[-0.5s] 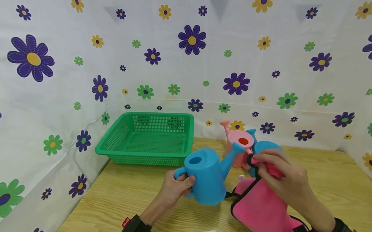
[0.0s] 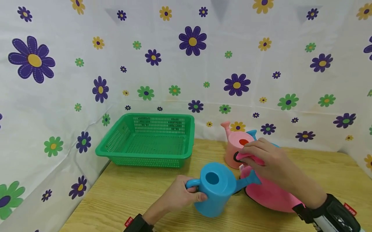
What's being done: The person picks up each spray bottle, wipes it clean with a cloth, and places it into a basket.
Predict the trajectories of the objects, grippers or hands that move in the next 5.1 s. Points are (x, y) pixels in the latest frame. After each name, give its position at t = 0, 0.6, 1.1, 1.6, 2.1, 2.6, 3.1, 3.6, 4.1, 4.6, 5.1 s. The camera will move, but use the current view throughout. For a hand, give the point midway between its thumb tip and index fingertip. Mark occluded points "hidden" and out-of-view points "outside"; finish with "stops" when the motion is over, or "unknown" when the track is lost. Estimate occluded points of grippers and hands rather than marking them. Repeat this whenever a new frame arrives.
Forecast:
blue watering can: (215, 189) (221, 198) (220, 198) (216, 195) (215, 196) (222, 200) (223, 202) (222, 202) (218, 196) (211, 191) (215, 191)
pink cloth with black trim: (267, 188) (266, 202) (276, 186) (270, 181) (269, 182) (266, 209) (266, 210) (265, 211) (265, 212) (260, 219) (260, 214)
left hand: (191, 189) (198, 195) (197, 195) (197, 197) (196, 198) (197, 200) (196, 202) (195, 202) (193, 199) (190, 194) (190, 195)
right hand: (233, 158) (209, 170) (208, 183) (210, 194) (212, 193) (215, 178) (216, 175) (216, 181) (218, 187) (214, 195) (218, 178)

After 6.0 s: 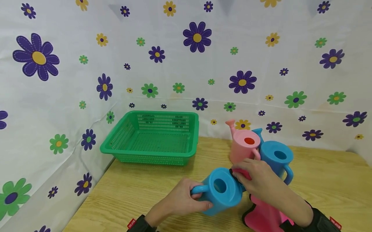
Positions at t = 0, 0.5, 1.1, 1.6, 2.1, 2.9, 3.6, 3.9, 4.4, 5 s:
blue watering can: (221, 192) (220, 192) (217, 189) (216, 188) (223, 196) (235, 208) (236, 210) (236, 211) (237, 210) (233, 206)
pink cloth with black trim: (264, 213) (266, 215) (266, 219) (269, 226) (291, 207) (278, 205) (273, 206) (275, 210) (281, 215) (288, 219)
left hand: (196, 195) (195, 196) (192, 193) (193, 195) (196, 205) (206, 212) (201, 209) (203, 211) (202, 208) (199, 205)
right hand: (223, 169) (225, 172) (225, 179) (224, 198) (257, 168) (220, 180) (213, 181) (214, 185) (219, 197) (225, 203)

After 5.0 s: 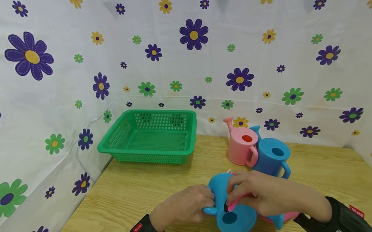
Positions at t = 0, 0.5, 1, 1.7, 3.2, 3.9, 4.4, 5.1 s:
blue watering can: (231, 203) (231, 205) (235, 206) (238, 206) (224, 195) (226, 198) (230, 201) (232, 203)
pink cloth with black trim: (285, 215) (286, 215) (278, 209) (278, 202) (278, 211) (281, 212) (282, 208) (281, 205)
left hand: (197, 203) (197, 204) (200, 209) (203, 212) (191, 198) (192, 201) (195, 205) (196, 206)
right hand: (223, 200) (223, 197) (223, 187) (223, 173) (227, 192) (226, 191) (225, 179) (229, 173)

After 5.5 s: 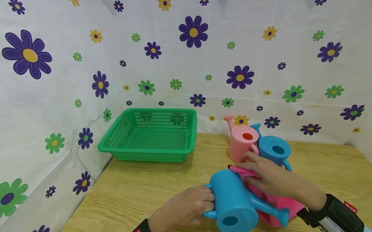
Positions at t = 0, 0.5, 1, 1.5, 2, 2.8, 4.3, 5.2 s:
pink cloth with black trim: (281, 202) (280, 202) (281, 205) (281, 213) (263, 203) (279, 210) stops
right hand: (229, 171) (229, 171) (229, 179) (233, 193) (243, 205) (237, 191) (235, 182) (237, 184)

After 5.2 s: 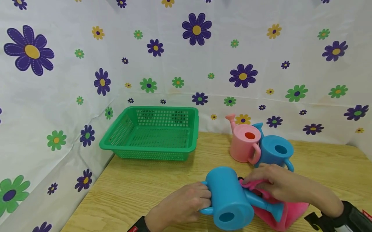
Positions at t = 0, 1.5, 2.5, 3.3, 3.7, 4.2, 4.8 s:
blue watering can: (229, 198) (224, 194) (225, 196) (229, 200) (227, 198) (222, 192) (220, 188)
pink cloth with black trim: (285, 210) (279, 211) (278, 214) (277, 216) (281, 214) (281, 205) (284, 204)
left hand: (193, 202) (189, 198) (193, 199) (195, 203) (192, 201) (192, 197) (195, 189)
right hand: (239, 183) (259, 197) (257, 200) (249, 198) (247, 190) (260, 175) (267, 176)

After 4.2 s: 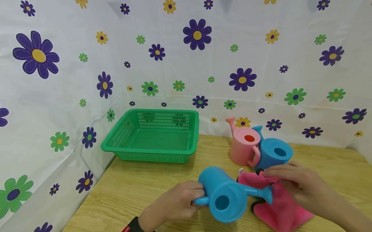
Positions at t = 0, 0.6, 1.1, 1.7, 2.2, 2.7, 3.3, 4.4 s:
blue watering can: (222, 193) (220, 190) (210, 168) (168, 132) (154, 129) (141, 125) (137, 132) (139, 135)
left hand: (192, 198) (195, 191) (187, 174) (156, 148) (145, 141) (134, 134) (132, 138) (132, 137)
right hand: (260, 176) (267, 177) (268, 178) (266, 180) (265, 182) (264, 184) (265, 187) (263, 190)

